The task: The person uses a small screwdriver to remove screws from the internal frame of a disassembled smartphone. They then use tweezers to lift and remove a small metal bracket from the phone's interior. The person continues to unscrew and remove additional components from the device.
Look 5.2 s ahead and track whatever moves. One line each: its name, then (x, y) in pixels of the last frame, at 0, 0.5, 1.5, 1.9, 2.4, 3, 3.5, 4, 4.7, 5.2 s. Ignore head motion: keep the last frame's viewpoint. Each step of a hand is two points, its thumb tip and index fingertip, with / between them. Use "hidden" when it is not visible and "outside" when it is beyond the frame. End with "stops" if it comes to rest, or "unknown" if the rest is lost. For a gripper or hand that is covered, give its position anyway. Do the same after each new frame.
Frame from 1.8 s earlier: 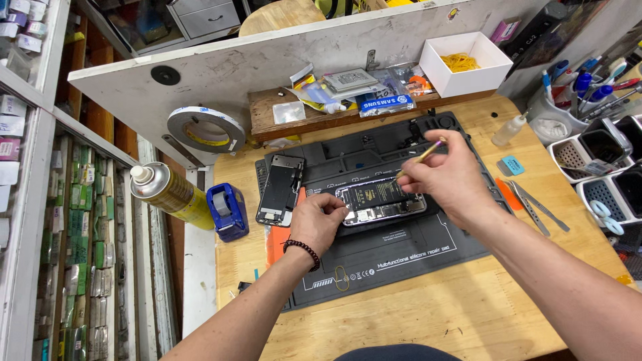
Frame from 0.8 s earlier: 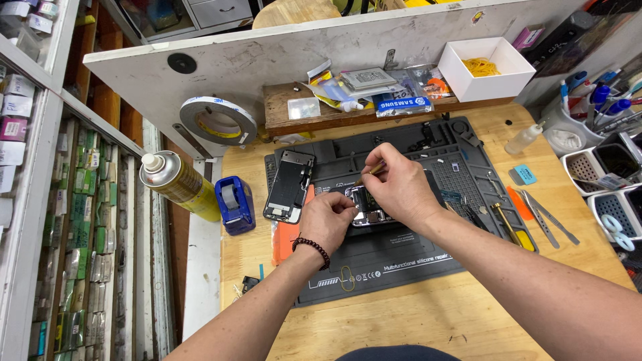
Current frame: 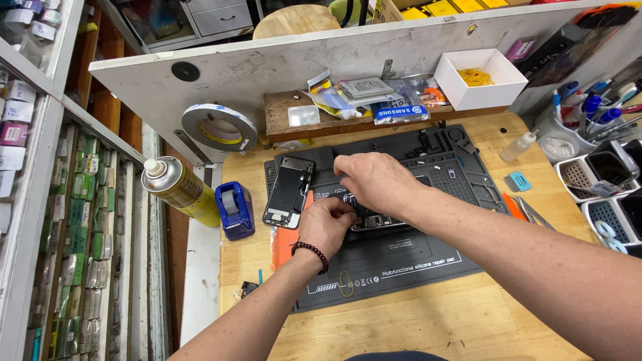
thin gold screwdriver tool: (362, 175) (351, 174) (379, 171) (394, 192) (397, 196) (391, 197) stops
right hand: (342, 183)/(344, 173) (351, 185)/(347, 168) (372, 172)/(372, 161) (388, 199)/(387, 186) (393, 198)/(391, 186) (383, 203)/(381, 188) (382, 204)/(382, 190) (384, 204)/(383, 189) (383, 199)/(382, 188) (381, 199)/(379, 188)

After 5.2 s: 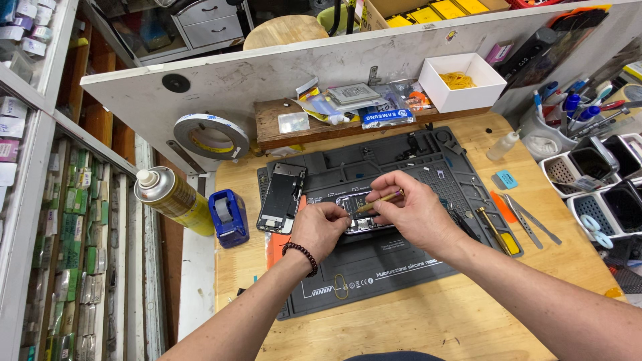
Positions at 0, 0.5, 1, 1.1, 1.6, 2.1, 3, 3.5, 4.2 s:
thin gold screwdriver tool: (380, 202) (383, 214) (379, 216) (378, 216) (378, 217) hidden hidden hidden (370, 219)
right hand: (374, 202)/(372, 190) (383, 220)/(376, 206) (379, 221)/(371, 209) (379, 221)/(371, 208) (380, 222)/(371, 208) (363, 223)/(362, 213) (362, 221)/(366, 216) (359, 223)/(374, 213) (372, 219)/(374, 208)

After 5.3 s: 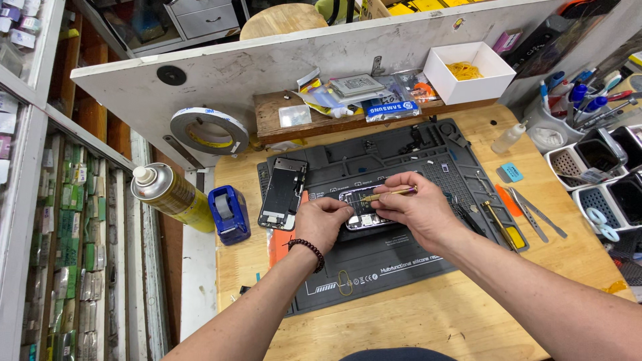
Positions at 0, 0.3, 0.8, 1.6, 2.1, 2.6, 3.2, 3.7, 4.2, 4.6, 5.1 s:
thin gold screwdriver tool: (389, 193) (389, 195) (388, 196) (387, 197) (387, 197) (387, 197) (381, 183) (370, 181) (369, 180) hidden hidden
opened smartphone body: (373, 206) (372, 206) (372, 206) (373, 207) (372, 207) (373, 207) (370, 206) (367, 206) (366, 207) (376, 205) (410, 193)
right hand: (383, 195)/(387, 184) (382, 197)/(386, 186) (383, 199)/(385, 187) (382, 198)/(384, 188) (382, 198)/(384, 189) (382, 199)/(384, 189) (372, 187)/(376, 175) (362, 184)/(365, 175) (362, 185)/(364, 174) (341, 191)/(351, 181) (343, 184)/(344, 170)

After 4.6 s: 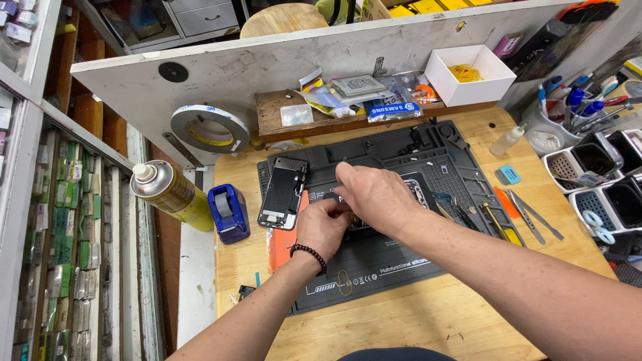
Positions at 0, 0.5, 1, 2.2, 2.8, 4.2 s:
opened smartphone body: (376, 206) (410, 193) (366, 214) (375, 206) stops
left hand: (349, 213)/(351, 210) (348, 214)/(345, 214) (341, 210)/(340, 209) (334, 216)/(331, 216) (338, 218)/(335, 217) (315, 176)/(316, 175)
right hand: (341, 191)/(351, 181) (343, 184)/(344, 170) (345, 182)/(344, 168) (342, 186)/(344, 168) (339, 180)/(340, 163) (431, 177)/(432, 159)

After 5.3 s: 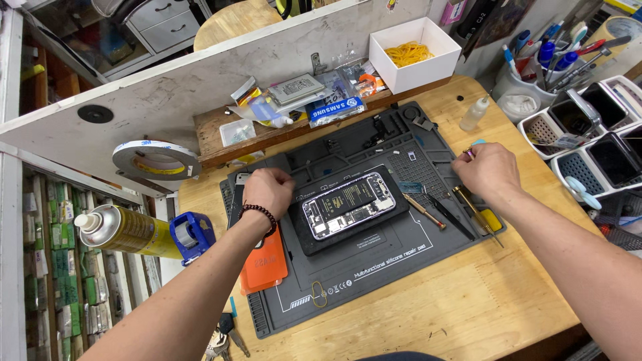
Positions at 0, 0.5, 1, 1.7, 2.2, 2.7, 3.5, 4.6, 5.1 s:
thin gold screwdriver tool: (469, 153) (483, 150) (355, 198) (363, 197) (337, 214) (360, 223) (401, 196) (386, 219) (387, 207)
opened smartphone body: (348, 205) (348, 205) (348, 205) (348, 205) (355, 198) (354, 201) (358, 193) (362, 189) (362, 189)
black rectangular support pad: (350, 212) (350, 212) (350, 212) (350, 212) (350, 212) (340, 214) (353, 209) (359, 202) (360, 202)
thin white adhesive strip: hidden hidden (342, 189) (328, 193) hidden hidden hidden hidden hidden
left hand: (291, 182)/(290, 181) (297, 185)/(298, 185) (336, 183)/(338, 187) (310, 184)/(313, 179) (309, 200)/(314, 195) (321, 206)/(317, 194) (345, 229)/(326, 199) (350, 222)/(333, 196) (348, 222)/(334, 199)
right hand: (456, 164)/(464, 164) (467, 151)/(471, 155) (345, 199)/(348, 192) (348, 201)/(352, 194) (326, 221)/(336, 220) (344, 227)/(357, 235) (381, 203)/(388, 203) (372, 225)/(380, 223) (368, 227)/(378, 219)

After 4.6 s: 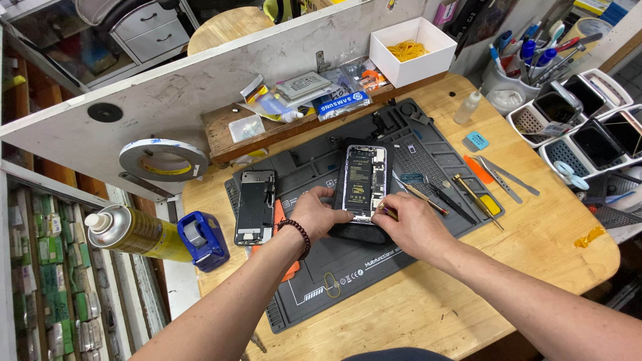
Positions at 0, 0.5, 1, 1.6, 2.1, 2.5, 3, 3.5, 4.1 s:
thin gold screwdriver tool: (388, 212) (388, 200) (388, 201) (392, 209) (388, 209) (387, 209) (387, 173) (380, 194) (390, 202)
thin white adhesive strip: hidden hidden hidden hidden hidden hidden (366, 181) (364, 215) (359, 214)
left hand: (353, 218)/(334, 194) (351, 218)/(335, 196) (347, 220)/(333, 201) (348, 221)/(332, 201) (348, 212)/(325, 196) (356, 214)/(355, 221) (363, 188)/(362, 186) (354, 197)/(355, 198) (349, 200)/(348, 201)
right hand: (376, 218)/(383, 216) (371, 221)/(380, 213) (371, 222)/(381, 214) (382, 222)/(380, 214) (378, 218)/(382, 214) (380, 218)/(380, 213) (375, 180)/(381, 186) (367, 208)/(366, 199) (377, 217)/(383, 209)

